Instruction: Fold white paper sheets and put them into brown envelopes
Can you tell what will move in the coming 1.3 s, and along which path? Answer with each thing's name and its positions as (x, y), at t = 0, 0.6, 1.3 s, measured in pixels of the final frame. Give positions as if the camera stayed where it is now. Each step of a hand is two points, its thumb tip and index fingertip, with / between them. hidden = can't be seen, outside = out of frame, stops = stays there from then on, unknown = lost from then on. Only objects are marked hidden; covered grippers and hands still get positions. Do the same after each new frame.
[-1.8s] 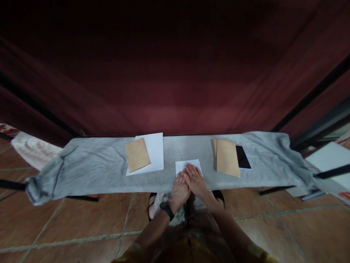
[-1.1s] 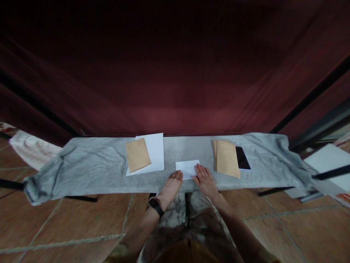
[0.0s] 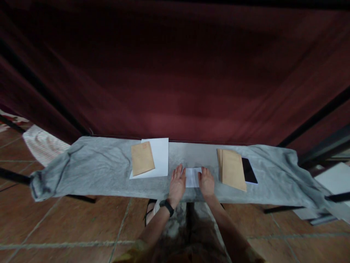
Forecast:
left hand: (183, 178)/(185, 170) (184, 182)/(182, 171) (192, 188)/(190, 176)
right hand: (201, 173)/(202, 166) (194, 181)/(194, 171) (197, 181)/(198, 171)

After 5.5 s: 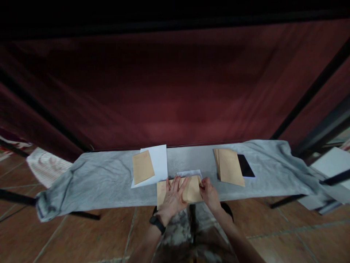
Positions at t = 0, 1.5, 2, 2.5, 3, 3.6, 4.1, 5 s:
folded white paper sheet: (189, 174) (189, 174) (192, 179) (197, 172) (193, 181) (192, 182) (193, 181) hidden
brown envelope: (179, 191) (175, 192) (163, 190) (164, 190) (163, 190) (170, 191) (174, 192) (176, 191)
left hand: (186, 202)/(186, 179) (177, 203)/(177, 180) (165, 201)/(162, 179) (166, 201)/(162, 179) (167, 202)/(162, 179) (175, 204)/(172, 178) (180, 206)/(177, 179) (181, 203)/(180, 179)
right hand: (202, 187)/(201, 185) (197, 180)/(193, 181) (197, 182)/(201, 177) (205, 174)/(205, 174) (202, 181)/(201, 183) (193, 180)/(195, 188) (190, 187)/(191, 191) (192, 186)/(191, 187)

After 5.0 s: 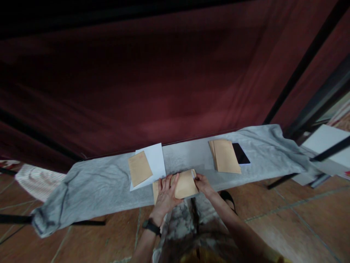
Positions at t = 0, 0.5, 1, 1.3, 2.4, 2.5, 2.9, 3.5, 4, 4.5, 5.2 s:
brown envelope: (175, 188) (176, 179) (179, 177) (180, 175) (186, 167) stops
left hand: (180, 198)/(177, 175) (171, 198)/(164, 190) (189, 189)/(184, 190) (190, 188)/(185, 186) (183, 186)/(186, 179) (182, 185)/(187, 180) (186, 182)/(188, 177) (192, 163)/(192, 155) (194, 181)/(195, 171) (193, 193)/(194, 183) (193, 192)/(194, 181)

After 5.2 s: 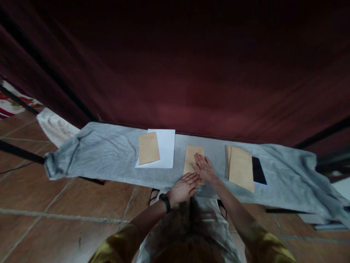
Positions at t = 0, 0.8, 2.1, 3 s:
left hand: (197, 191)/(202, 181) (195, 185)/(200, 181) (194, 185)/(200, 181) (195, 181)/(199, 179)
right hand: (195, 165)/(194, 156) (193, 167)/(189, 160) (195, 162)/(195, 154) (201, 192)/(198, 181)

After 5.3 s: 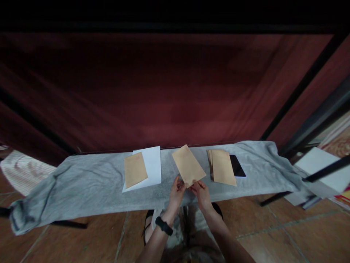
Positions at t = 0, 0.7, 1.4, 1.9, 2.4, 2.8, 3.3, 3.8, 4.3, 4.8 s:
brown envelope: (188, 165) (180, 171) stops
left hand: (186, 183)/(181, 175) (178, 185)/(178, 176) (188, 167)/(187, 159) (190, 180)/(191, 172) (189, 202)/(190, 187) (189, 203)/(189, 189) (189, 203)/(189, 189) (184, 205)/(184, 190) (190, 179)/(188, 171) (186, 175)/(183, 166)
right hand: (194, 180)/(190, 184) (190, 195)/(187, 185) (190, 195)/(187, 185) (193, 194)/(189, 186) (193, 190)/(187, 184) (179, 176)/(177, 170) (181, 174)/(181, 166) (192, 197)/(189, 185) stops

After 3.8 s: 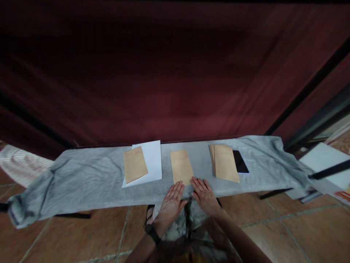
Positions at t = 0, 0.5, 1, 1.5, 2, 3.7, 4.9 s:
brown envelope: (182, 167) (182, 166) (182, 166) (182, 168) (181, 168) (186, 165) (222, 162)
left hand: (185, 201)/(185, 186) (192, 175)/(190, 166) (187, 171)/(184, 161) (181, 185)/(177, 175) (182, 186)/(178, 177) (183, 182)/(180, 178) (165, 180)/(166, 173)
right hand: (193, 194)/(190, 181) (192, 194)/(190, 183) (192, 194)/(190, 183) (193, 194)/(191, 183) (195, 194)/(192, 183) (195, 185)/(192, 188) (238, 176)/(239, 176)

